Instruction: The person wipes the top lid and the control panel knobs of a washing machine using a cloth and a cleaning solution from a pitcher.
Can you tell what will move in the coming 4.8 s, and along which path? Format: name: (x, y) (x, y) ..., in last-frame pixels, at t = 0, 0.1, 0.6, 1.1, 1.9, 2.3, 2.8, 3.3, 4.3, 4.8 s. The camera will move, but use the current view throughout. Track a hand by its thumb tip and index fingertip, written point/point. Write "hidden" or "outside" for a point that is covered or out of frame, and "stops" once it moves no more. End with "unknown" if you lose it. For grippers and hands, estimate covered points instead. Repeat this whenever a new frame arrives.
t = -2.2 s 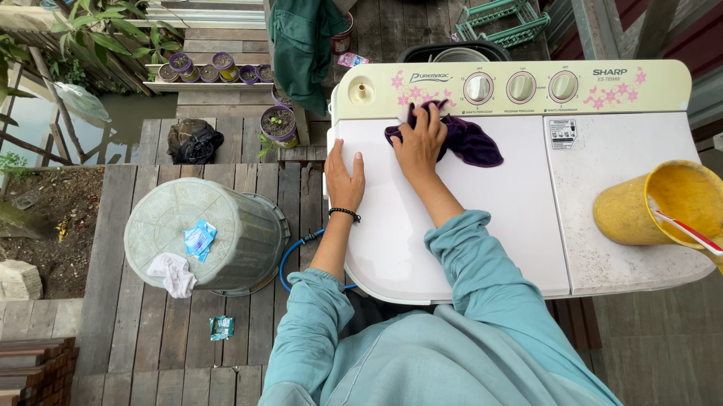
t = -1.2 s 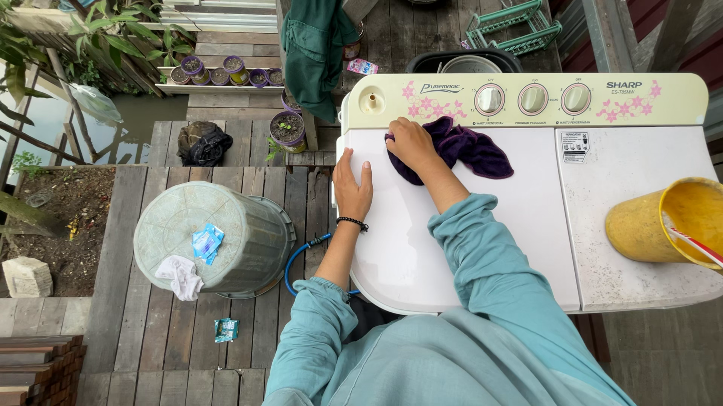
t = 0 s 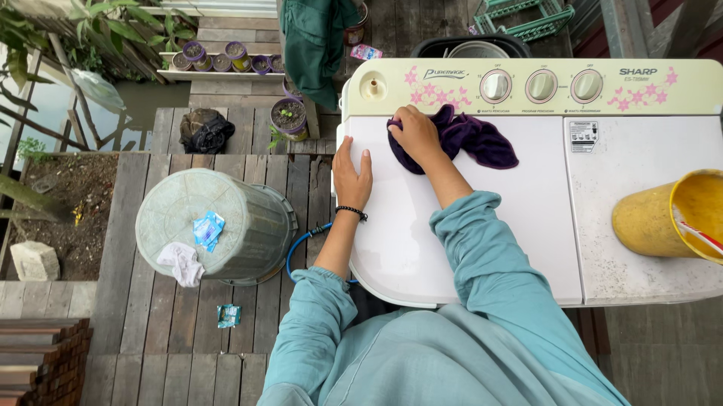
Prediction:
dark purple cloth: (458, 134) (459, 135) (458, 141) (455, 140) (453, 152) stops
right hand: (392, 130)/(399, 124) (396, 131)/(398, 125) (398, 162)/(393, 154) (398, 158)/(389, 148) (398, 176)/(393, 168) (399, 179)/(395, 173) (398, 175)/(393, 168) (396, 170)/(393, 163) (394, 162)/(399, 156) (395, 157)/(402, 151)

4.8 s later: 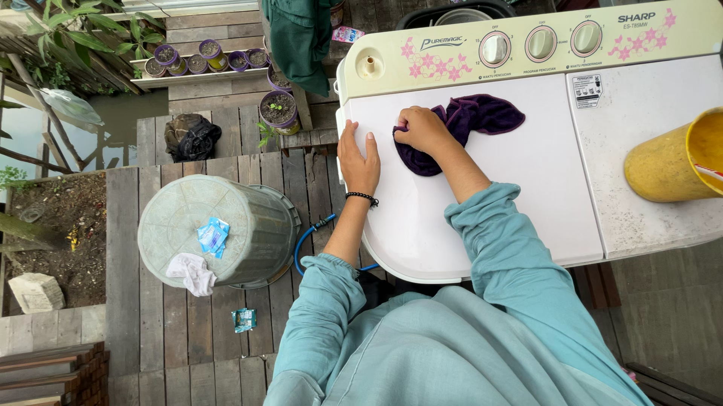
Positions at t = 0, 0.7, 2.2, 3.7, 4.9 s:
dark purple cloth: (459, 122) (457, 123) (453, 125) (457, 129) (427, 111)
right hand: (399, 136)/(406, 130) (399, 143)/(405, 134) (395, 147)/(395, 138) (406, 164)/(399, 150) (372, 145)/(366, 126)

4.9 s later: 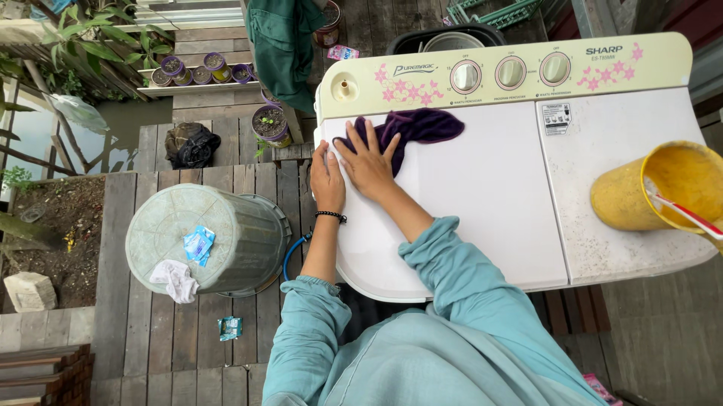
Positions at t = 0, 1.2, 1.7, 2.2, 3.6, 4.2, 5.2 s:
dark purple cloth: (399, 129) (393, 125) (543, 135) (394, 121) (423, 213) (460, 186) (483, 228)
left hand: (330, 154)/(325, 142) (331, 154)/(321, 144) (328, 153)/(322, 145) (311, 156)/(321, 146) (326, 159)/(324, 148) (360, 216)/(343, 201) (363, 231)/(347, 219)
right hand: (346, 160)/(340, 142) (346, 155)/(339, 134) (490, 124)/(500, 105) (345, 150)/(337, 129) (391, 266)/(382, 241) (418, 221)/(413, 199) (436, 261)/(430, 238)

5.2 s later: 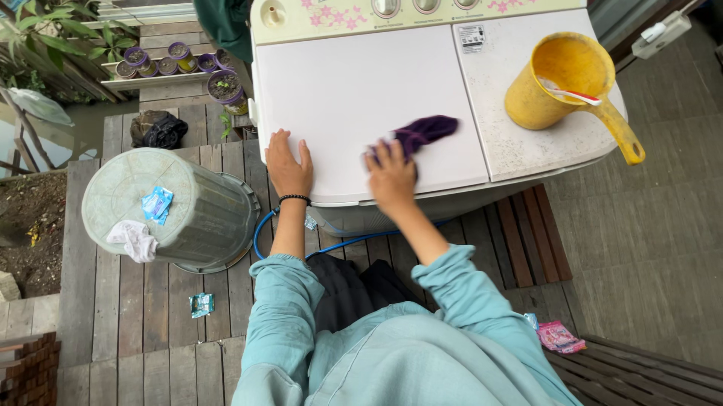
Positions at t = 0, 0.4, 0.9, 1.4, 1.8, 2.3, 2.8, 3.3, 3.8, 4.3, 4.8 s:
dark purple cloth: (413, 139) (437, 136) (442, 132) (372, 140) (480, 134) (411, 148) (367, 138) (392, 139) (327, 151) (363, 146) (319, 128)
left hand: (302, 143)/(287, 133) (302, 144)/(289, 134) (301, 141)/(290, 132) (292, 142)/(283, 133) (287, 141)/(279, 133) (290, 142)/(283, 134) (282, 144)/(282, 136) (280, 150)/(276, 138) (276, 150)/(278, 139) (263, 168)/(261, 151) (269, 174)/(276, 155)
right hand: (374, 174)/(367, 153) (415, 171)/(414, 153) (403, 166)/(399, 145) (368, 188)/(358, 171) (438, 168)/(434, 150) (378, 191)/(368, 176) (335, 171)/(322, 154) (371, 184)/(362, 168) (308, 201)/(296, 182) (336, 196)/(327, 180) (291, 173)/(280, 155)

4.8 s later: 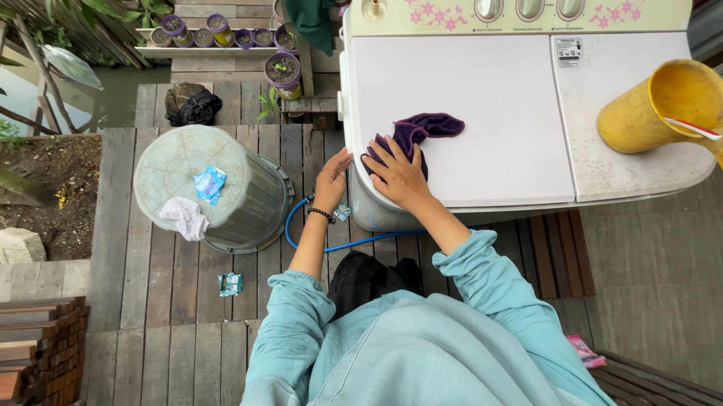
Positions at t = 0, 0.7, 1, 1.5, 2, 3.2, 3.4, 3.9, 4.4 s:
dark purple cloth: (409, 134) (407, 77) (424, 59) (584, 61) (565, 47) (547, 48) (545, 35) (548, 23) (550, 26)
left hand: (340, 174)/(350, 155) (348, 148)/(350, 142) (374, 104)/(369, 90) (381, 86)/(369, 67) (386, 85)/(373, 67) (382, 84)/(372, 70) (385, 81)/(372, 70) (464, 42)/(460, 20) (474, 38)/(473, 11)
right hand: (373, 178)/(365, 159) (367, 108)/(361, 91) (385, 92)/(382, 73) (530, 63)/(539, 45) (516, 61)/(525, 41) (490, 59)/(490, 37) (489, 44)/(488, 19) (492, 37)/(487, 14) (494, 38)/(488, 20)

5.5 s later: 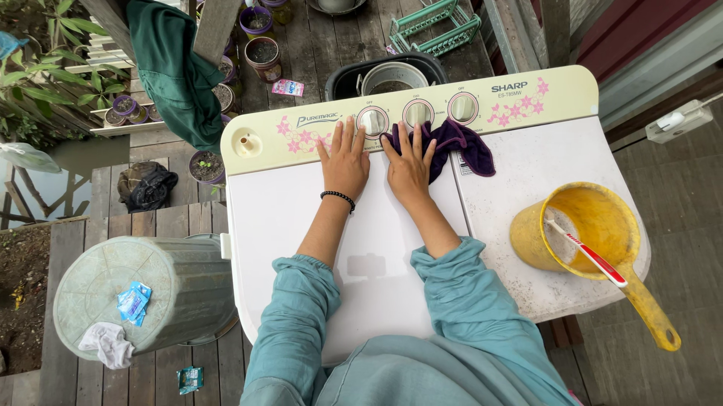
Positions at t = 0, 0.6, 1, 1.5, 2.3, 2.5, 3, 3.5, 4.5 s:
dark purple cloth: (448, 140) (445, 148) (441, 153) (442, 155) (431, 155) (432, 152) (425, 158) (409, 152) (404, 166)
left hand: (364, 154)/(362, 128) (294, 171)/(269, 150) (296, 173)/(268, 153) (297, 171)/(268, 152) (300, 170)/(269, 152) (300, 171)/(269, 152) (300, 170)/(271, 152) (299, 172)/(268, 154) (273, 172)/(269, 152)
right hand: (394, 158)/(382, 139) (387, 163)/(380, 140) (378, 166)/(365, 148) (386, 163)/(375, 142) (373, 168)/(355, 146) (363, 135)/(348, 116) (354, 169)/(340, 148) (344, 143)/(339, 113) (350, 146)/(352, 122)

